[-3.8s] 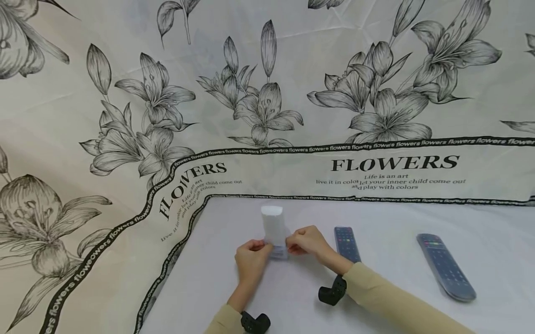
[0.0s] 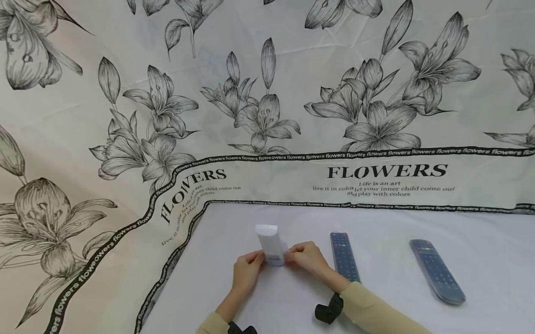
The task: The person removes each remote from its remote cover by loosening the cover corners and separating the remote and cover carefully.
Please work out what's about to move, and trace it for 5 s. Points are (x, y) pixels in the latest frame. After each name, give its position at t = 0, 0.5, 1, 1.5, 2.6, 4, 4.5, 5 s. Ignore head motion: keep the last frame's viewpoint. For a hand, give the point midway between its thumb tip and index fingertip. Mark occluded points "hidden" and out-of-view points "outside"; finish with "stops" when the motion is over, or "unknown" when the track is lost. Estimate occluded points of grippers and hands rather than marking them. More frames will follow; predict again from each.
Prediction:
white remote control: (270, 244) (278, 235) (271, 238) (275, 253) (276, 270) stops
translucent remote cover: (275, 260) (275, 255) (277, 252) (276, 238) (283, 229) (280, 231) (283, 228) (280, 225)
left hand: (273, 253) (274, 245) (273, 242) (276, 240) (285, 249) stops
right hand: (294, 257) (295, 250) (294, 245) (295, 242) (299, 229) (294, 217) (290, 214) (289, 209)

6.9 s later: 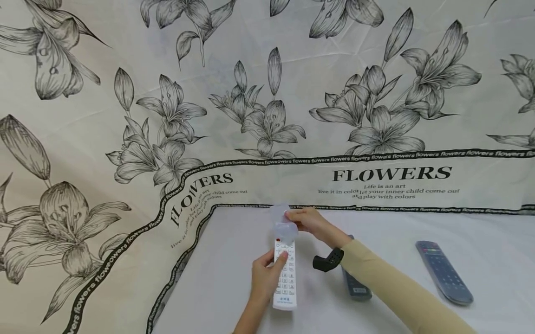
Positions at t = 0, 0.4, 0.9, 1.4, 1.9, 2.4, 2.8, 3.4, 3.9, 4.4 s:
white remote control: (285, 270) (281, 272) (284, 272) (288, 272) (281, 266) (282, 268) (285, 272) (270, 267) (270, 266) (267, 263)
left hand: (292, 249) (290, 249) (292, 251) (293, 250) (286, 245) (290, 250) (292, 253) (276, 252) (274, 252) (271, 251)
right hand: (294, 216) (288, 221) (291, 218) (293, 215) (293, 217) (295, 215) (298, 208) (299, 209) (303, 215) (306, 216)

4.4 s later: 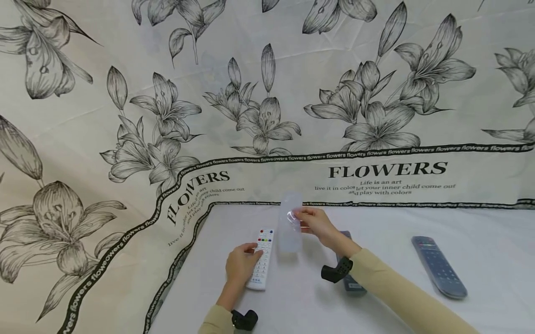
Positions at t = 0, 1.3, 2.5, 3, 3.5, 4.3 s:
white remote control: (262, 260) (269, 252) stops
translucent remote cover: (290, 224) (289, 225) (292, 225) (289, 239) (286, 257) (285, 259)
left hand: (268, 247) (293, 242) (290, 241) (287, 254) (288, 270) (286, 273)
right hand: (302, 212) (303, 213) (310, 207) (304, 219) (301, 233) (304, 234)

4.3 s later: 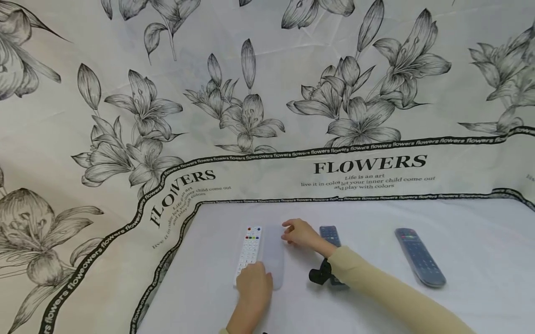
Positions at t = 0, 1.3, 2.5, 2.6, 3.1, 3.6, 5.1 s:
slim black remote in translucent cover: (332, 246) (332, 246) (337, 258) (336, 257) (334, 251) (338, 243) (334, 236)
left hand: (273, 270) (329, 244) (332, 248) (330, 249) (330, 248) (333, 237) (333, 234)
right hand: (291, 230) (352, 225) (350, 244) (349, 244) (346, 243) (345, 242) (346, 231)

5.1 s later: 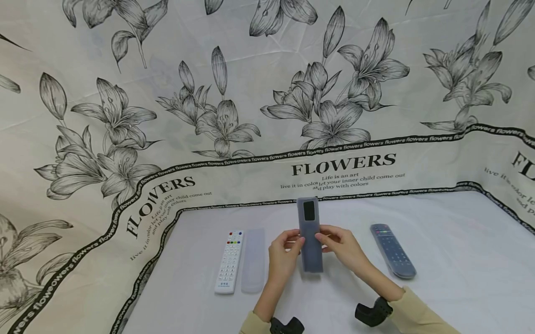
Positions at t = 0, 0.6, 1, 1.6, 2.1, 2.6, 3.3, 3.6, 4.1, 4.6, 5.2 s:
slim black remote in translucent cover: (310, 236) (311, 251) (311, 256) (311, 261) (311, 261) (311, 262) (311, 260) (310, 260) (311, 259) (311, 257) (309, 254)
left hand: (310, 233) (310, 249) (312, 255) (311, 258) (305, 241) (309, 234) (307, 227) (307, 226) (308, 221) (306, 220) (303, 217)
right hand: (323, 230) (324, 242) (324, 248) (323, 253) (326, 238) (319, 231) (317, 226) (319, 222) (320, 220) (322, 218) (320, 214)

